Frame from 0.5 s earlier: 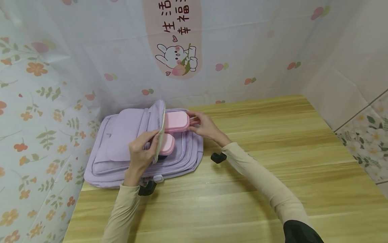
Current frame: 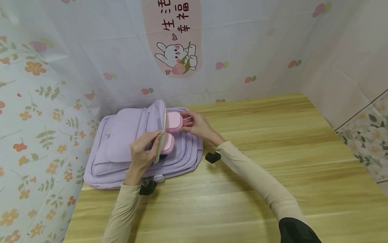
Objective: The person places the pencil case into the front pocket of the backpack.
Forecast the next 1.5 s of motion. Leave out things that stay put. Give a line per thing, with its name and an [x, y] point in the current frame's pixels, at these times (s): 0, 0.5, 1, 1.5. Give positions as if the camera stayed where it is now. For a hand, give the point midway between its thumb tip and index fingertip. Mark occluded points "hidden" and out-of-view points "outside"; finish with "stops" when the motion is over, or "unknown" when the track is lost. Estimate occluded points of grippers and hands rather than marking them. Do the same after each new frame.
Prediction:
left hand: [161, 135] [155, 131] [150, 131] [156, 131]

